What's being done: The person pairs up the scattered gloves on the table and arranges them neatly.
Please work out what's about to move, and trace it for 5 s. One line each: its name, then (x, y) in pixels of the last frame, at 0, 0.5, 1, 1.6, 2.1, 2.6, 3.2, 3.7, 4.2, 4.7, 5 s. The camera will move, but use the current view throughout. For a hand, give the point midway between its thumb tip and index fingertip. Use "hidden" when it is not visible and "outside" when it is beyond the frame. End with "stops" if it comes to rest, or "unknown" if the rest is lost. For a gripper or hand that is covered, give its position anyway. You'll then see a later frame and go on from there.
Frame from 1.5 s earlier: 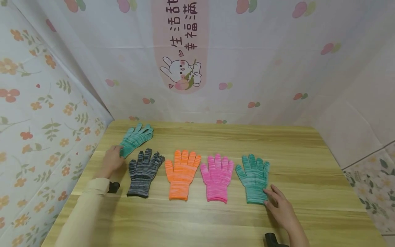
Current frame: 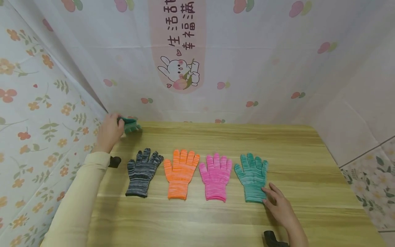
teal knit glove: (130, 126) (185, 116) (237, 133) (266, 142) (268, 144) (256, 172) (255, 175) stops
left hand: (123, 119) (181, 106) (237, 120) (262, 138) (265, 144) (260, 187) (253, 194) (246, 197) (248, 202) (246, 200) (254, 182)
right hand: (265, 196) (266, 196) (266, 196) (265, 196) (266, 196) (266, 198) (272, 193) (272, 195) (272, 195) (271, 197) (269, 185)

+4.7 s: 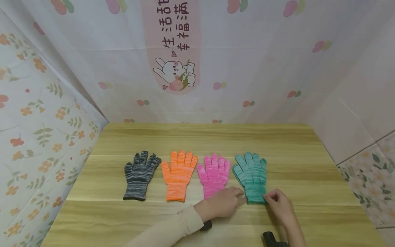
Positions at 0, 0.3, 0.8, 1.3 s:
left hand: (244, 200) (252, 182) (256, 179) unknown
right hand: (269, 197) (266, 185) (256, 170) unknown

